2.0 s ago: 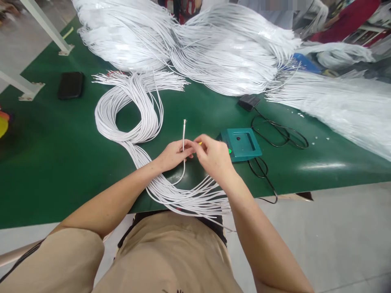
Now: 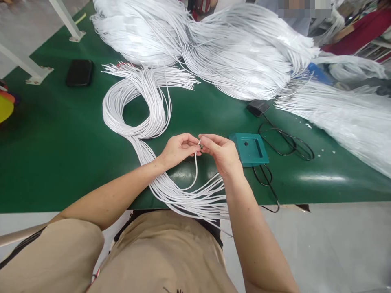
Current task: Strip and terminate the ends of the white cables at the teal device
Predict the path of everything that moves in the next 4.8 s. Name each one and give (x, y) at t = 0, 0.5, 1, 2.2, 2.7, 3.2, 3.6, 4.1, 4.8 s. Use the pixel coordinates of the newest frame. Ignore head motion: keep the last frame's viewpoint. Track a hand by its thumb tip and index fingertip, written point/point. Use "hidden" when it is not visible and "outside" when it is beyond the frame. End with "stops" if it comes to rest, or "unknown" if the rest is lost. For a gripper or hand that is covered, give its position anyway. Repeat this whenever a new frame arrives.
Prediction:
bundle of white cables: (130, 136) (130, 136) (130, 136) (130, 136) (130, 136) (129, 136) (127, 135) (125, 132) (121, 130)
single white cable: (197, 169) (198, 171) (197, 170) (199, 171) (216, 192) hidden hidden hidden hidden
left hand: (201, 148)/(199, 143) (201, 148)/(205, 138) (201, 151)/(199, 141) (203, 151)/(201, 144) (222, 185)/(219, 178) (214, 213)/(220, 216) (202, 220)/(210, 217) (177, 201)/(181, 190) (171, 206)/(184, 184)
right hand: (202, 137)/(201, 138) (206, 143)/(201, 150) (219, 145)/(214, 146) (259, 162)/(255, 156) (255, 179)/(249, 181) (255, 183)/(248, 181) (260, 185)/(251, 182) (257, 184)/(250, 181) (261, 187)/(253, 183)

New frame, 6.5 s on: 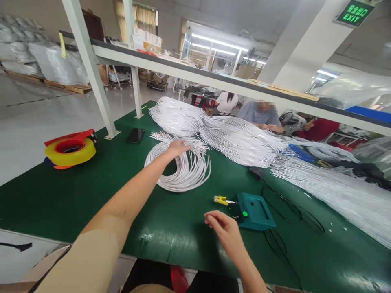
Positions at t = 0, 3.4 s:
bundle of white cables: (180, 181) outside
left hand: (191, 148)/(185, 144) outside/(365, 272)

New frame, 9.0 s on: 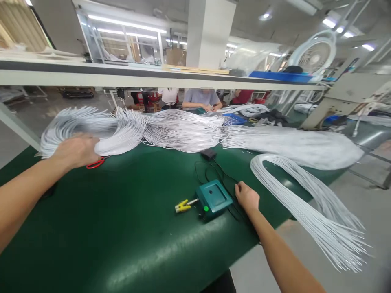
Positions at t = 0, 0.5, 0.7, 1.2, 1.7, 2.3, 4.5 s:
bundle of white cables: (76, 142) (45, 284) outside outside outside outside outside
red-handled scissors: (95, 164) hidden hidden hidden hidden (123, 168) (66, 170)
left hand: (97, 154)/(98, 147) outside/(89, 280) outside (58, 231)/(18, 232) (83, 209)/(70, 186) (113, 176)/(115, 169) unknown
right hand: (237, 185)/(238, 189) (237, 187)/(237, 189) (236, 186)/(236, 187) (131, 292)/(112, 256) outside/(113, 259) outside/(113, 254) (114, 289)/(114, 251)

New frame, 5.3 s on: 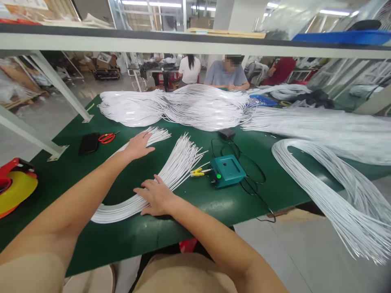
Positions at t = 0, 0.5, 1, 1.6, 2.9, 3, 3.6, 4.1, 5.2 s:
bundle of white cables: (105, 212) (102, 200) (102, 202) (112, 205) (112, 167) (110, 166) (105, 166) (110, 169) (110, 169)
left hand: (152, 149)/(151, 136) (174, 195)/(164, 166) (180, 186)/(179, 162) (113, 176)/(105, 161) (153, 172)/(146, 163) (153, 176)/(148, 161) (162, 173)/(161, 164) (169, 175)/(166, 171) (151, 163)/(151, 161)
right hand: (140, 213)/(137, 190) (223, 175)/(213, 156) (228, 180)/(213, 165) (162, 204)/(152, 189) (227, 187)/(214, 165) (227, 189)/(212, 167) (206, 192)/(200, 173) (185, 204)/(182, 202) (185, 204)/(183, 201)

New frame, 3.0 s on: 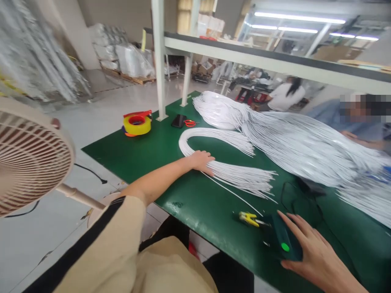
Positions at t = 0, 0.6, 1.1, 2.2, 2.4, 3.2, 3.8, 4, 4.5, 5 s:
small bunch of white cables: hidden hidden hidden (216, 159) (214, 161) (214, 156) (231, 192) (222, 199) (221, 199) (231, 191)
left hand: (213, 174)/(213, 159) (222, 177)/(222, 169) (226, 183)/(223, 177) (216, 163)/(215, 161) (218, 165)/(218, 163) (228, 161)/(227, 160) (246, 202)/(242, 205) (234, 206)/(233, 206) (233, 201)/(233, 201) (249, 201)/(234, 193)
right hand: (285, 249)/(279, 211) (262, 230)/(265, 207) (232, 221)/(227, 217) (231, 220)/(228, 216) (230, 219)/(227, 215) (227, 218)/(225, 214) (262, 205)/(255, 200) (248, 202)/(243, 205) (242, 200)/(237, 205) (235, 208)/(230, 212)

